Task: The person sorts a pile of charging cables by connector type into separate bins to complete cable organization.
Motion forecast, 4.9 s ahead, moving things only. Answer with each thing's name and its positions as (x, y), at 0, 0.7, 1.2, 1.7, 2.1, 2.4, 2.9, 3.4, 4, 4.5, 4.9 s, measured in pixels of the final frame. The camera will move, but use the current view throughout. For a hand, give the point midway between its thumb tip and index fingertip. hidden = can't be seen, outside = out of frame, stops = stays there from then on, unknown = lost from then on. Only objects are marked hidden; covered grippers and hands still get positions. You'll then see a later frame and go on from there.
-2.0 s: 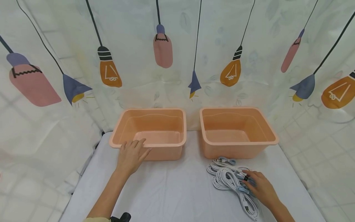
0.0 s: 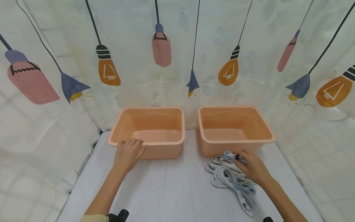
small white cable bundle with black strap: (236, 157) (226, 143) (219, 135) (208, 130) (199, 126) (192, 123) (183, 118) (175, 115) (166, 111) (163, 137) (163, 137)
right hand: (229, 160) (217, 145) (210, 137) (200, 132) (190, 128) (183, 126) (174, 120) (166, 116) (157, 112) (158, 109) (176, 112)

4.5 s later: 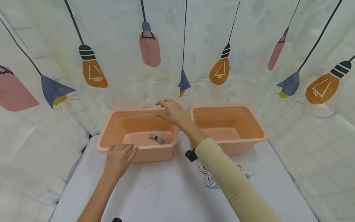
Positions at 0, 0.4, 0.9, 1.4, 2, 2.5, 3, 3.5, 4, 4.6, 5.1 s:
small pale blue cable bundle: (239, 190) (239, 190) (239, 190) (239, 190) (239, 190) (239, 190) (239, 190) (239, 188) (238, 181) (236, 170) (229, 160)
right hand: (148, 111) (167, 113) (184, 123) (201, 136) (228, 161) (233, 178) (233, 190) (231, 190) (231, 183) (229, 171) (223, 162)

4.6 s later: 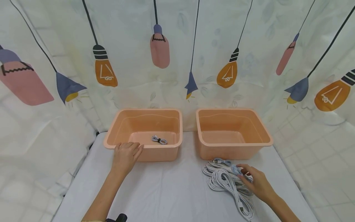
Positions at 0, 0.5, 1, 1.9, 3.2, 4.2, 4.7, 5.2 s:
small pale blue cable bundle: (241, 173) (234, 163) (223, 151) (202, 130) (172, 114) (166, 139) stops
right hand: (234, 174) (228, 164) (215, 152) (194, 130) (164, 113) (159, 108) (170, 109) (177, 114)

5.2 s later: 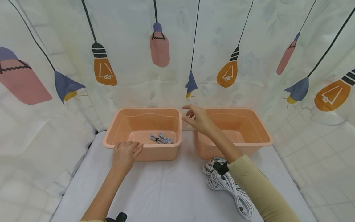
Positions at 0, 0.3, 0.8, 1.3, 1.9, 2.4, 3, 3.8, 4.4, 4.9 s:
right hand: (177, 114) (181, 118) (190, 128) (201, 141) (208, 156) (213, 161) (219, 164) (218, 165) stops

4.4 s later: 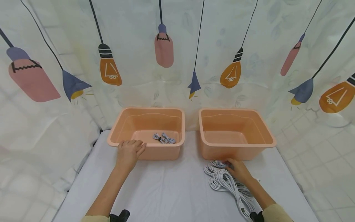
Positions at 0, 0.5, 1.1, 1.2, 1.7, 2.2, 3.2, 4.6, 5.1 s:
small pale blue looped cable bundle: (227, 164) (225, 165) (224, 165) (224, 165) (221, 165) (214, 161) (200, 140) (182, 119) (175, 116)
right hand: (220, 168) (221, 168) (219, 168) (219, 168) (214, 167) (208, 164) (193, 141) (175, 120) (168, 118)

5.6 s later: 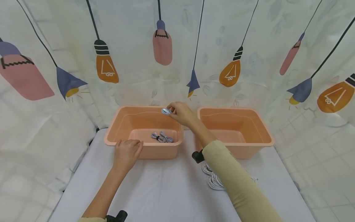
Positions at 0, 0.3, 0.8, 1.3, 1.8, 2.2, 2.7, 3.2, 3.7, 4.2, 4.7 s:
small pale blue looped cable bundle: (169, 112) (167, 110) (170, 140) hidden hidden hidden hidden hidden hidden hidden hidden
left hand: (134, 144) (134, 144) (134, 144) (138, 139) (145, 137) (152, 135) (164, 135) (177, 136) (188, 138) (196, 141) (202, 144)
right hand: (161, 113) (159, 111) (160, 108) (168, 110) (178, 117) (186, 124) (199, 134) (211, 145) (221, 157) (223, 168) (223, 178)

